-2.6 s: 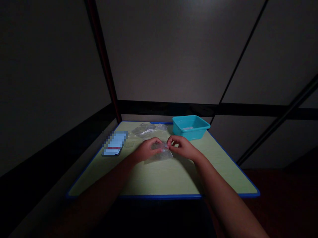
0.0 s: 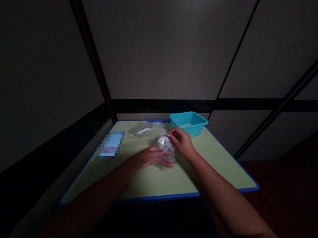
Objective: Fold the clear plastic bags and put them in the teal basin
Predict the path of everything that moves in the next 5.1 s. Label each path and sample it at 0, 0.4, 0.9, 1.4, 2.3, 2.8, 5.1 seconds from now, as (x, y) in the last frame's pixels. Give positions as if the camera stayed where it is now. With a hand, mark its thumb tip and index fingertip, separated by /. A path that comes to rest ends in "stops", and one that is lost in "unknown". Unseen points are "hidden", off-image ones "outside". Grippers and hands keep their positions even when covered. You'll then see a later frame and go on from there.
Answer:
clear plastic bag: (164, 151) (163, 152) (161, 158) (163, 154) (165, 157) (171, 146) (186, 149)
teal plastic basin: (189, 124) (189, 124) (189, 124) (189, 124) (189, 124) (189, 124) (185, 149)
left hand: (165, 152)/(173, 155) (161, 146)/(166, 143) (158, 150)/(168, 151) (167, 154)/(173, 157) (167, 154)/(173, 159) (164, 147)/(167, 149) (168, 138)/(165, 139)
right hand: (167, 135)/(168, 136) (164, 138)/(165, 138) (163, 140)/(165, 140) (165, 136)/(167, 136) (167, 139)/(168, 142) (177, 131)/(176, 133) (187, 124)/(188, 129)

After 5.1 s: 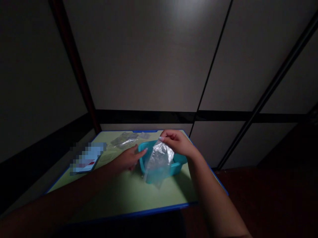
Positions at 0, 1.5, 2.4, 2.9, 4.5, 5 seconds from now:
clear plastic bag: (158, 163) (158, 147) (162, 144) (161, 149) (160, 161) (161, 160)
left hand: (147, 151)/(146, 151) (164, 134)/(165, 132) (164, 145)/(169, 139) (160, 151)/(162, 148) unknown
right hand: (160, 139)/(162, 143) (163, 124)/(167, 129) (167, 126)/(171, 132) (167, 133)/(169, 135) (170, 154)/(167, 151) (171, 151)/(168, 146)

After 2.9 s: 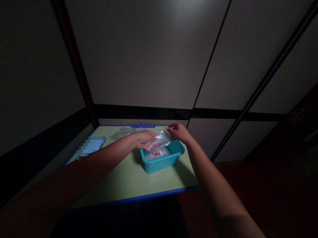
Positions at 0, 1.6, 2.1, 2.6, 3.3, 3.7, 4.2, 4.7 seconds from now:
clear plastic bag: (160, 142) (158, 154) (160, 152) (158, 154) (158, 153) (158, 155) (159, 159) (161, 154)
right hand: (165, 128)/(167, 130) (168, 147)/(165, 145) (168, 145)/(165, 140) (165, 152)/(163, 150) (167, 158)/(165, 154) (163, 159)/(162, 157) (162, 161)/(161, 160) (167, 148)/(164, 148)

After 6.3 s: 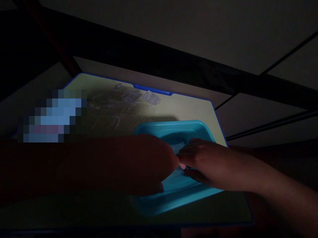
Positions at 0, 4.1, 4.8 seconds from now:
clear plastic bag: (176, 167) hidden (143, 199)
left hand: (159, 187)/(164, 172) (159, 201)/(177, 175) (176, 176)/(172, 174)
right hand: (186, 171)/(182, 173) (176, 156)/(170, 160) (177, 157)/(166, 152)

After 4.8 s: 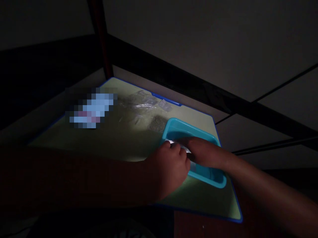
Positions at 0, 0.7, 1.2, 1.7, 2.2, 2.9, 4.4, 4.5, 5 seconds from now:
clear plastic bag: (182, 149) (236, 164) (236, 164) (236, 164) hidden hidden hidden hidden hidden
teal plastic basin: (194, 153) (192, 152) (209, 144) (204, 128) (207, 129) stops
clear plastic bag: (139, 116) (141, 120) (142, 117) (142, 133) (148, 134) (149, 142) (137, 152) (139, 151) (146, 138)
left hand: (184, 164)/(180, 163) (145, 122)/(144, 120) (142, 127)/(145, 123) (144, 154)/(151, 135) (143, 132)/(146, 123) (143, 135)/(149, 132) (138, 127)/(132, 128) (139, 127)/(131, 127) (136, 114)/(137, 106)
right hand: (183, 153)/(175, 149) (193, 170)/(194, 167) (211, 154)/(212, 156) (205, 130)/(210, 128) (161, 126)/(165, 121) (161, 133)/(166, 127) (165, 129)/(166, 133) (164, 129)/(167, 133) (171, 131)/(170, 133)

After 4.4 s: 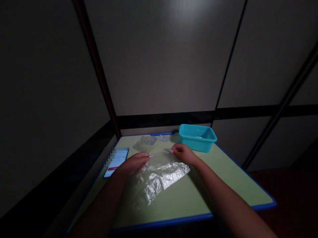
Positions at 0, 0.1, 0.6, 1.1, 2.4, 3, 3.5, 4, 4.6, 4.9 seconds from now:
clear plastic bag: (159, 177) (160, 175) (161, 168) (165, 167) (168, 166) (163, 168) (162, 168) (163, 168) (167, 164) (166, 169)
left hand: (152, 157)/(148, 161) (153, 157)/(148, 161) (148, 148)/(146, 144) (161, 171)/(161, 161) (166, 165)/(169, 158) (167, 165)/(170, 157) (168, 166)/(169, 158) (165, 159)/(167, 156) (165, 163)/(168, 158) (165, 164)/(168, 159)
right hand: (170, 151)/(173, 154) (170, 152)/(174, 154) (177, 153)/(177, 155) (177, 153)/(177, 156) (176, 155)/(175, 154) (183, 171)/(178, 168) (177, 177)/(177, 170) (178, 166)/(175, 159) (180, 157)/(181, 158) (179, 177)/(177, 170)

